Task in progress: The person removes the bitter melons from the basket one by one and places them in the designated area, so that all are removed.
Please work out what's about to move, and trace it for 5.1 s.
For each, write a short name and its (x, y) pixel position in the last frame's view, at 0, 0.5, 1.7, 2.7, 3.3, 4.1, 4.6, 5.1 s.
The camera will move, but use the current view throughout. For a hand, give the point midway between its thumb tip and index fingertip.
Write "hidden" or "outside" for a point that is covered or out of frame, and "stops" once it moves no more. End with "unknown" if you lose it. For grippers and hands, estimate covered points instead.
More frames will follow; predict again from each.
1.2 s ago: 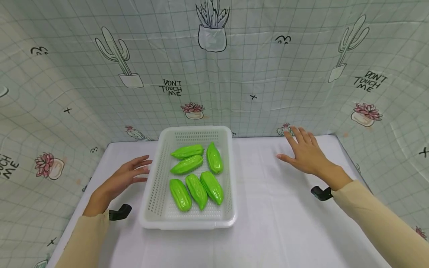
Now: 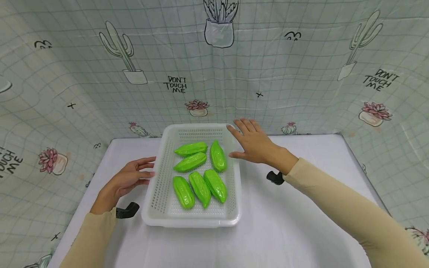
green bitter melon: (218, 156) (218, 156) (217, 158) (215, 154) (226, 138) (275, 156) (276, 159) (275, 159)
right hand: (231, 140) (214, 143) (212, 157) (214, 156) (225, 141) (273, 157) stops

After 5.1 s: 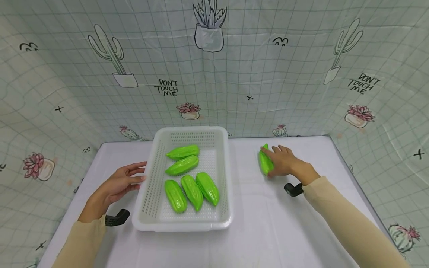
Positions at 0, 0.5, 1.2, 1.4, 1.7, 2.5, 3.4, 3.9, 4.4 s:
green bitter melon: (208, 188) (208, 188) (208, 188) (208, 188) (208, 188) (208, 188) (207, 189) (206, 185) (209, 169)
right hand: (264, 161) (246, 154) (212, 164) (208, 167) (200, 173) (200, 185) (206, 191) (205, 186) (209, 171)

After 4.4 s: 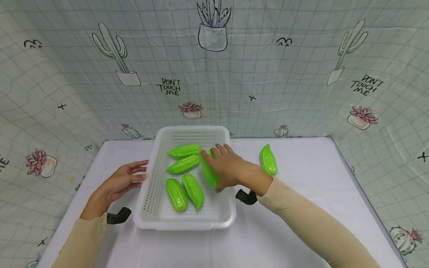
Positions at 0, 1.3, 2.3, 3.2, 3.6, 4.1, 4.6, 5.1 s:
green bitter melon: (210, 169) (287, 157) (285, 162) stops
right hand: (211, 171) (286, 155) (283, 161) (261, 149) (231, 156) (208, 167) (194, 178) (191, 187)

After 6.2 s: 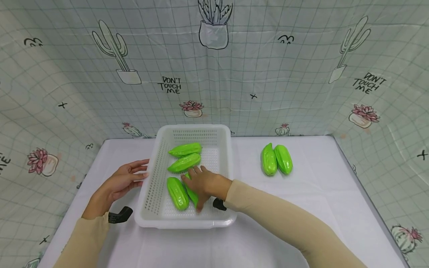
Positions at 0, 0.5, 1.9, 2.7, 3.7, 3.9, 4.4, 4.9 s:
green bitter melon: (193, 191) (193, 187) (248, 152) (303, 157) (298, 160) stops
right hand: (192, 192) (193, 187) (245, 153) (299, 157) (294, 161) unknown

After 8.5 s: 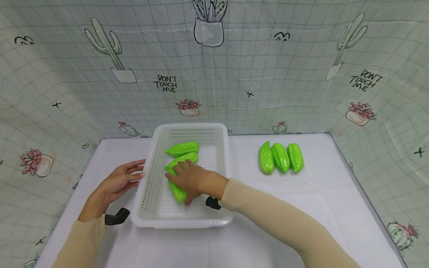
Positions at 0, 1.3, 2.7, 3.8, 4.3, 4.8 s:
green bitter melon: (176, 187) (246, 158) (272, 190) stops
right hand: (177, 189) (244, 161) (267, 190) (266, 192) (257, 172) (239, 163)

